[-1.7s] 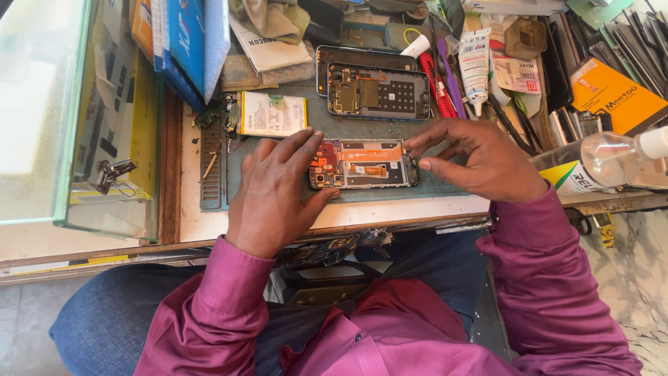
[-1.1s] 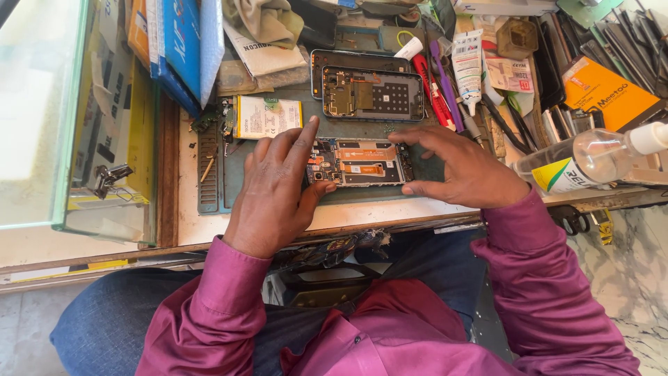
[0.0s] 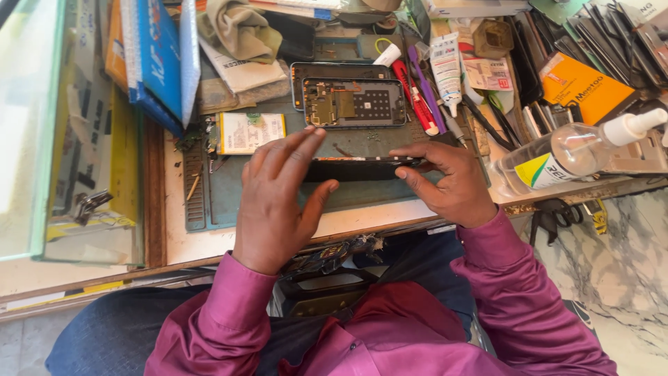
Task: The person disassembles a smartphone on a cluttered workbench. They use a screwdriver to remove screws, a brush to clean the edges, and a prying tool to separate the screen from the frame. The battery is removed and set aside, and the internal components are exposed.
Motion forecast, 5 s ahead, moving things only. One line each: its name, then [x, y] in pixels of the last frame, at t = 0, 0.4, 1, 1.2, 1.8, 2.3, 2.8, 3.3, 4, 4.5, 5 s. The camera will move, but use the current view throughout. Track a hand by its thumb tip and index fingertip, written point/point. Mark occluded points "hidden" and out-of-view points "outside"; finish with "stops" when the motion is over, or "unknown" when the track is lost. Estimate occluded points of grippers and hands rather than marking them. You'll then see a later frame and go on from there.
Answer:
opened smartphone with cracked screen: [360, 167] [370, 161] [370, 158] [369, 158] [369, 159] [359, 162] [351, 164] [347, 167] [332, 170] stops
thin metal prying tool: hidden hidden hidden hidden hidden [466, 56] [489, 135] [490, 134] [395, 140] [391, 140] [381, 138]
left hand: [331, 184]/[318, 131] [353, 187]/[355, 139] [351, 189]/[352, 137] [351, 190]/[352, 137] [350, 192]/[350, 134] [317, 179]/[290, 108] [297, 175]/[238, 105] [301, 178]/[261, 106] [305, 182]/[297, 135] [308, 184]/[297, 138] [310, 184]/[297, 136]
right hand: [399, 173]/[396, 149] [457, 154]/[460, 134] [443, 167]/[461, 139] [451, 156]/[463, 133] [412, 101]/[424, 101] [491, 65]/[496, 69] [484, 122]/[500, 121] [436, 139]/[434, 131] [337, 153]/[345, 145] [329, 151]/[338, 145] [328, 147]/[336, 142]

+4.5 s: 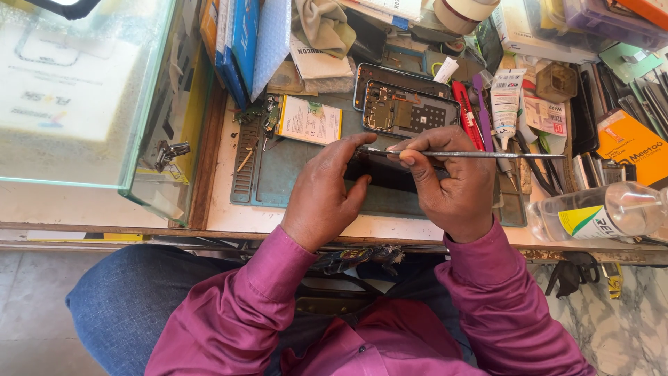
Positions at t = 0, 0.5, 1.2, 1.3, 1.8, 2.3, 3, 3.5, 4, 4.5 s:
thin metal prying tool: [466, 155] [457, 151] [456, 124] [457, 129] [479, 150] [519, 168] [485, 195] [510, 150] [520, 182] [528, 189]
left hand: [366, 179]/[371, 133] [368, 180]/[371, 131] [376, 176]/[368, 129] [372, 168]/[369, 131] [365, 149]/[373, 146] [367, 150]/[376, 142] stops
right hand: [402, 152]/[410, 148] [403, 148]/[409, 145] [398, 148]/[400, 144] [398, 149]/[401, 144] [418, 156]/[423, 151] [451, 171]/[458, 165] [439, 180]/[450, 175] [446, 163]/[447, 160] [447, 183]/[450, 170] [462, 182]/[467, 176]

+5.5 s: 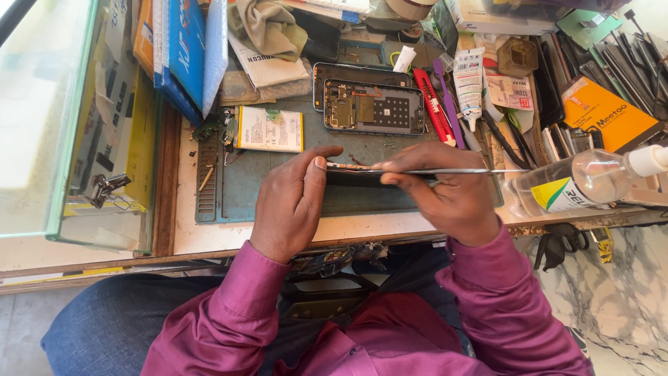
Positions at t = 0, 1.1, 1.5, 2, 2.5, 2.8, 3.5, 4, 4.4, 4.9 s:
opened smartphone with cracked screen: [363, 175] [359, 175] [362, 175] [378, 174] [379, 175] [379, 175] [380, 173] stops
thin metal prying tool: [449, 171] [404, 165] [444, 155] [509, 160] [500, 164] [496, 182] [467, 164] [476, 152] stops
left hand: [319, 156]/[336, 148] [332, 174]/[334, 147] [321, 159]/[333, 151] [326, 157]/[337, 151] [328, 157]/[338, 153] [329, 155]/[339, 153] [329, 153]/[337, 154] [329, 152]/[326, 163] [329, 152]/[326, 162] [327, 148]/[328, 156]
right hand: [387, 177]/[387, 167] [350, 176]/[348, 166] [384, 177]/[383, 161] [451, 173]/[451, 164] [444, 171]/[443, 176] [443, 181]/[441, 180] [460, 167]/[453, 162] [461, 152]/[455, 155] [456, 157]/[450, 158] [455, 154]/[447, 154]

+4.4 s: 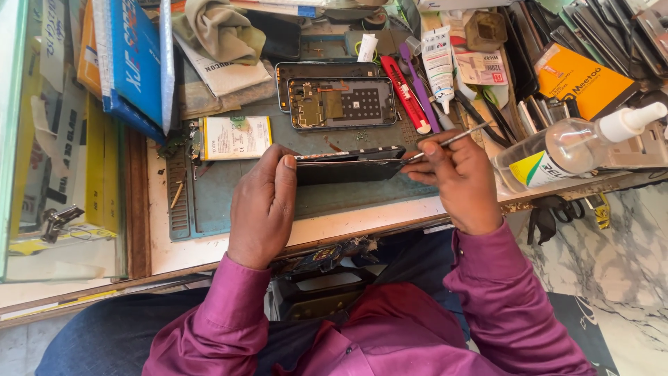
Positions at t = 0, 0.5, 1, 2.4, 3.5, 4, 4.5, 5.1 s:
thin metal prying tool: [447, 142] [447, 137] [440, 135] [427, 225] [442, 193] [436, 186] [431, 198] [423, 195]
left hand: [289, 157]/[292, 167] [286, 153]/[292, 161] [344, 212]/[320, 124] [358, 197]/[327, 143] [341, 204]/[326, 157] stops
right hand: [429, 142]/[425, 143] [426, 140]/[420, 140] [425, 137]/[419, 141] [404, 220]/[417, 214] [431, 190]/[437, 187] [431, 181]/[420, 184] [423, 192]/[417, 190] [418, 188]/[408, 191]

